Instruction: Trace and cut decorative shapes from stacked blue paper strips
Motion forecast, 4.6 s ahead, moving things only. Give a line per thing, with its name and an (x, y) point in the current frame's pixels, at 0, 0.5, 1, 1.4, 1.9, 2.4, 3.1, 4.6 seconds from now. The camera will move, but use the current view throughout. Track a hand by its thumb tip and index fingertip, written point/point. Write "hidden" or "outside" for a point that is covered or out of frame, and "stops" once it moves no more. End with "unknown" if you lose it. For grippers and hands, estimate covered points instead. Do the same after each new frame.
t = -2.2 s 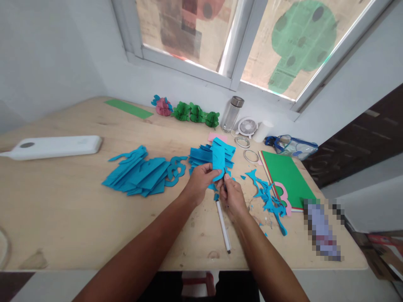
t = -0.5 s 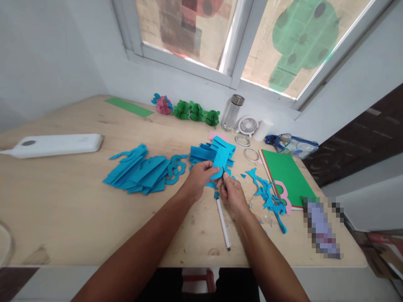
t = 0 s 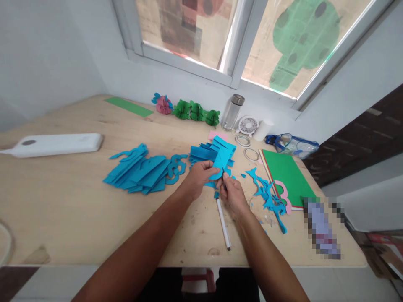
right hand: (225, 172)/(218, 187) (224, 172)/(218, 187) (224, 172)/(217, 187) (225, 172)/(219, 187) (224, 173)/(219, 187) (226, 172)/(227, 192) (226, 174)/(225, 186) (228, 171)/(224, 188)

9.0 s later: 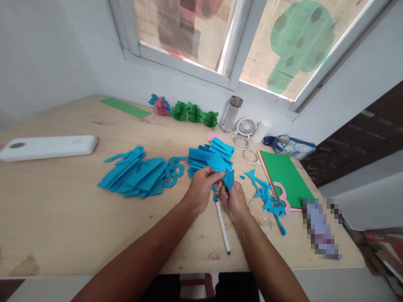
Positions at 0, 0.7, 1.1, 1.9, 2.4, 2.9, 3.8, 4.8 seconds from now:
folded blue paper strip with traced curves: (224, 170) (224, 172) (224, 173) (223, 175) (222, 178) (219, 178) stops
right hand: (225, 175)/(221, 191) (225, 175)/(225, 193) (226, 176)/(222, 191) (225, 176)/(226, 196) stops

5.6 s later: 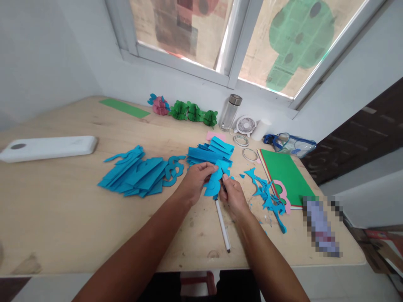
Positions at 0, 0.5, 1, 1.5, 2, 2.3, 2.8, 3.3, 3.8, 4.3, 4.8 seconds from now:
folded blue paper strip with traced curves: (217, 179) (218, 180) (218, 180) (223, 181) (224, 183) stops
right hand: (224, 174)/(224, 197) (225, 174)/(224, 194) (225, 174)/(225, 195) (228, 173)/(227, 190) (228, 175)/(224, 188) (229, 176)/(225, 189) (229, 176)/(227, 189) (228, 175)/(228, 192) (227, 171)/(226, 186) (227, 176)/(228, 193) (227, 175)/(228, 190)

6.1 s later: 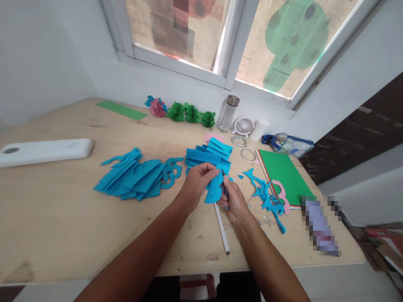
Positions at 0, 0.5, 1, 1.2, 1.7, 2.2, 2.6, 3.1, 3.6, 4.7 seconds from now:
folded blue paper strip with traced curves: (215, 185) (214, 187) (211, 188) (211, 188) (209, 189) (208, 190) (208, 191) (213, 184) (218, 176) (224, 173)
small black thread snips: (225, 188) (224, 188) (224, 189) (224, 188) (224, 189) (223, 189) (224, 189) (226, 186) (232, 176) (243, 174)
right hand: (223, 176)/(225, 194) (223, 176)/(225, 195) (223, 175)/(225, 196) (223, 175)/(225, 197) (223, 175)/(225, 199) (222, 175)/(225, 198) (222, 176)/(224, 196) (226, 173)/(224, 191) (220, 180)/(226, 182) (231, 173)/(234, 177)

